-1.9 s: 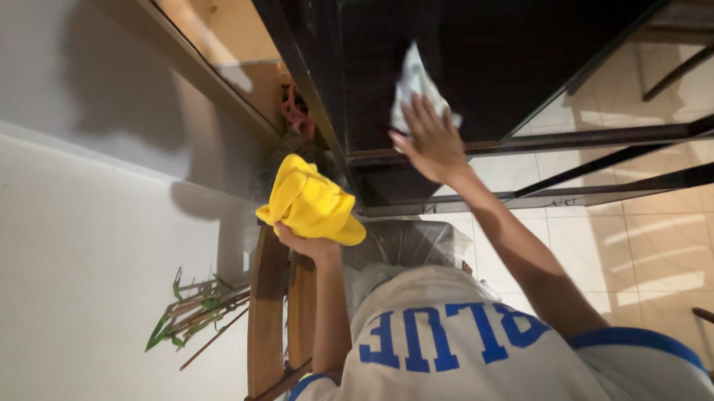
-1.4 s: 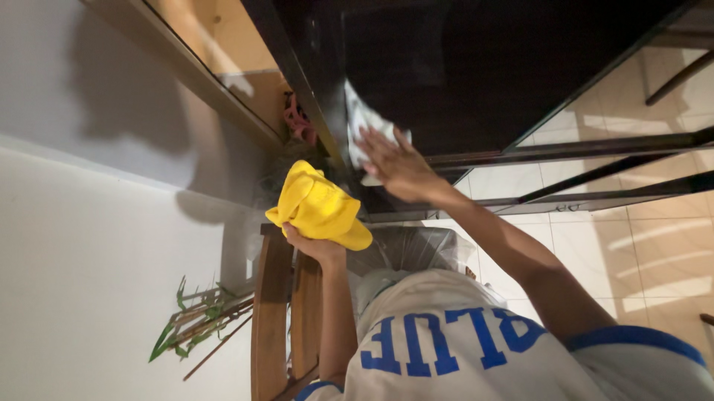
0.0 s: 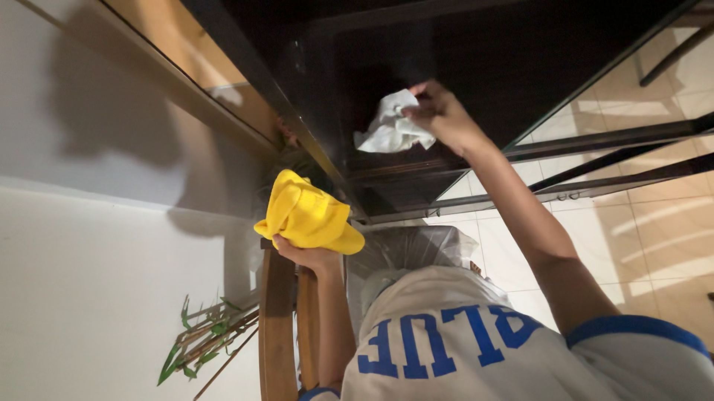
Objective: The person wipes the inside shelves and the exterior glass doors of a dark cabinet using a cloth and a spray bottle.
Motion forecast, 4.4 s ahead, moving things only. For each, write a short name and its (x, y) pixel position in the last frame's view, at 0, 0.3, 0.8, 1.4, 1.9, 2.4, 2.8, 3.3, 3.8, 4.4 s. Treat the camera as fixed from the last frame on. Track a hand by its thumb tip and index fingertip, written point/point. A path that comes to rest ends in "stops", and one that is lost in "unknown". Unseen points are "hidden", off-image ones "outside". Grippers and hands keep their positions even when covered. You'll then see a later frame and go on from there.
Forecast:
yellow cloth: (308, 216) (311, 213) (321, 221) (343, 228) (367, 215) (375, 220) (370, 220) (372, 213) (356, 219) (345, 221)
crumpled white wipe: (394, 124) (422, 84) (389, 82) (432, 77) (387, 85) (381, 59) (432, 35) (423, 37) (425, 30) (415, 35)
left hand: (273, 239)/(283, 204) (297, 234)/(288, 210) (294, 258)/(298, 218) (337, 249)/(320, 225) (331, 228)/(347, 198) (332, 215)/(356, 195) (326, 217)/(352, 195) (324, 211)/(349, 188) (309, 218)/(334, 193) (302, 221)/(324, 196)
right hand: (412, 118)/(408, 93) (407, 114)/(427, 74) (374, 114)/(386, 85) (395, 96)/(400, 77) (357, 106)/(358, 86) (349, 79)/(354, 51) (391, 46)/(411, 12) (389, 45)/(404, 21) (388, 32)/(412, 7) (374, 43)/(394, 20)

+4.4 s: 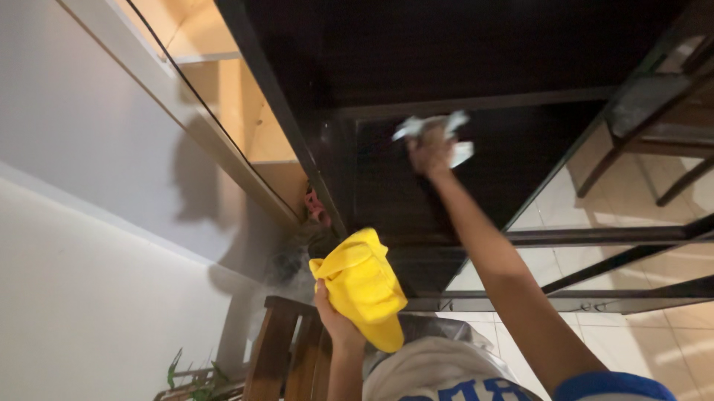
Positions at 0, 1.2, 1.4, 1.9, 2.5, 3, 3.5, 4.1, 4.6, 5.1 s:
yellow cloth: (360, 285) (362, 286) (364, 287) (369, 285) (367, 288) (365, 288) (371, 285) (366, 288) (359, 284) (327, 286)
crumpled white wipe: (437, 135) (412, 171) (396, 175) (398, 193) (394, 182) (454, 187) (389, 189) (398, 203) (429, 217) (463, 225)
left hand: (320, 280)/(343, 259) (321, 286)/(341, 264) (321, 288)/(341, 264) (326, 281)/(346, 260) (326, 284)/(348, 262) (324, 284)/(348, 263) (330, 282)/(353, 261) (324, 285)/(344, 263) (316, 284)/(339, 262) (286, 296)/(302, 262)
right hand: (402, 138)/(420, 122) (388, 190)/(386, 170) (371, 195)/(371, 175) (391, 211)/(390, 192) (377, 190)/(392, 167) (463, 209)/(448, 181) (404, 220)/(403, 216) (417, 221)/(398, 203) (449, 241)/(433, 218) (469, 251)/(454, 230)

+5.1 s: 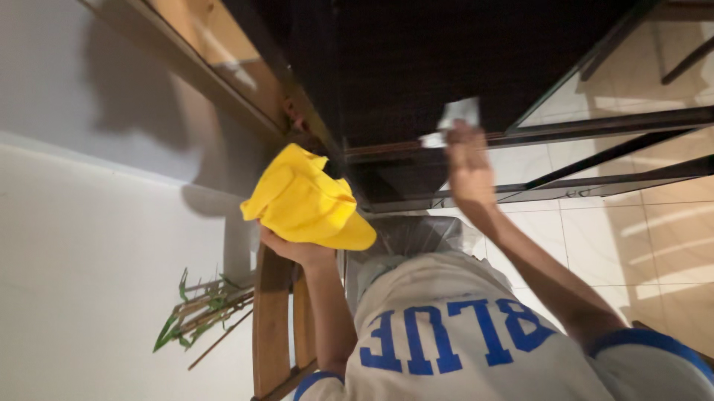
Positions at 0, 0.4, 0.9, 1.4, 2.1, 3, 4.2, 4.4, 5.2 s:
yellow cloth: (305, 203) (296, 203) (302, 200) (309, 200) (313, 195) (308, 198) (326, 192) (326, 188) (319, 209)
crumpled white wipe: (454, 121) (360, 135) (491, 121) (476, 135) (396, 145) (356, 138) (314, 57) (311, 83) (295, 29)
left hand: (259, 218)/(272, 180) (252, 219)/(263, 181) (257, 218)/(268, 179) (263, 216)/(275, 178) (268, 212)/(278, 178) (265, 212)/(274, 179) (299, 225)/(299, 188) (338, 190)/(303, 188) (314, 227)/(285, 218)
right hand: (459, 151)/(444, 128) (369, 166)/(361, 149) (501, 156)/(488, 130) (501, 160)/(481, 143) (416, 165)/(401, 156) (364, 160)/(357, 151) (317, 68)/(308, 46) (309, 122)/(309, 101) (303, 43)/(292, 12)

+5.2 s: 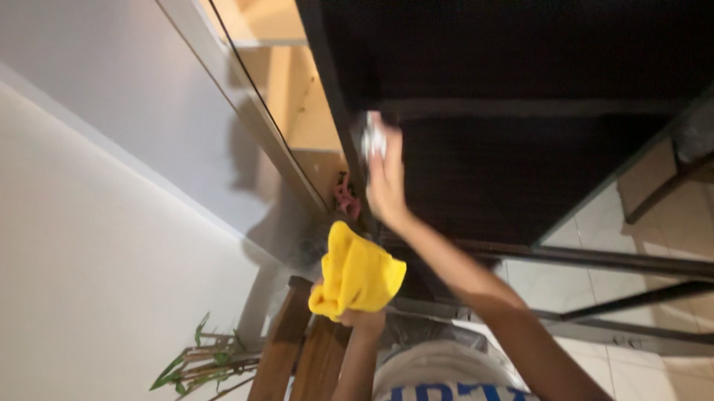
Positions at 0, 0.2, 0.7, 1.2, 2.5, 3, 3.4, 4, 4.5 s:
yellow cloth: (356, 274) (353, 272) (368, 257) (362, 255) (360, 272) (378, 272) (375, 281) (359, 286) (377, 275)
crumpled white wipe: (374, 138) (377, 159) (376, 158) (381, 158) (403, 135) (398, 174) (401, 130) (407, 137) (400, 192)
left hand: (348, 288)/(325, 275) (336, 293)/(327, 275) (368, 270)/(359, 249) (356, 276)/(345, 252) (346, 299)/(336, 270) (361, 296)/(356, 266) (359, 296)/(351, 274) (345, 312)/(333, 282) (366, 299)/(357, 271)
right hand: (377, 147)/(375, 128) (378, 167)/(377, 148) (378, 168)/(379, 152) (381, 170)/(382, 158) (407, 112)/(399, 115) (396, 185)/(395, 182) (401, 128)/(408, 124) (405, 145)/(414, 119) (407, 220)/(399, 191)

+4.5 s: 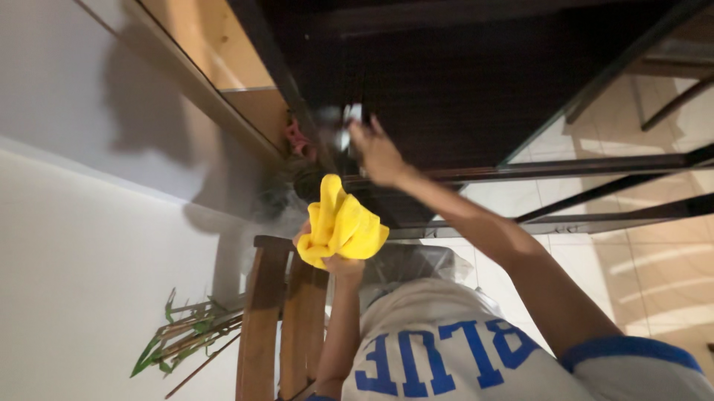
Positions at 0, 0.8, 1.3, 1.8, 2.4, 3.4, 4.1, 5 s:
yellow cloth: (340, 226) (349, 224) (342, 230) (336, 234) (338, 239) (348, 223) (356, 217) (397, 117)
crumpled white wipe: (351, 125) (379, 165) (393, 140) (443, 31) (356, 45) (404, 150) (434, 159) (479, 157)
left hand: (333, 254)/(318, 225) (337, 248)/(326, 219) (324, 257)/(316, 222) (318, 251)/(313, 229) (320, 259)/(314, 233) (330, 242)/(323, 215) (339, 233)/(334, 204) (414, 106)/(389, 86)
right hand: (364, 156)/(350, 124) (396, 186)/(389, 161) (394, 152)/(405, 128) (417, 45)/(442, 21) (351, 73)/(344, 47) (401, 168)/(405, 144) (428, 181)/(425, 166) (499, 156)/(482, 164)

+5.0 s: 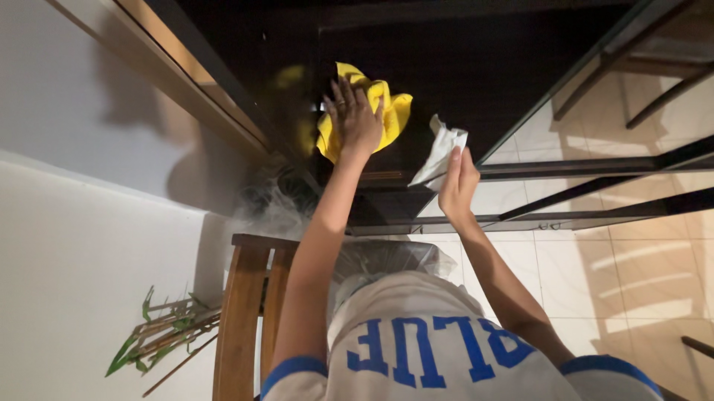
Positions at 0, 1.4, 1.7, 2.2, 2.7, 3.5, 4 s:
yellow cloth: (364, 113) (391, 78) (414, 129) (433, 101) (434, 49) (425, 165) (447, 145)
crumpled white wipe: (441, 153) (509, 203) (514, 207) (520, 211) (520, 214) (516, 197) (511, 192)
left hand: (380, 102)/(356, 82) (424, 76)/(412, 61) (450, 135)/(452, 116) (465, 105)/(472, 86) (452, 46)/(467, 25) (457, 164)/(473, 156) (467, 134)/(477, 117)
right hand: (458, 151)/(445, 160) (525, 201)/(509, 186) (527, 207)/(514, 190) (533, 212)/(520, 195) (536, 216)/(521, 199) (533, 202)/(520, 183) (529, 197)/(515, 178)

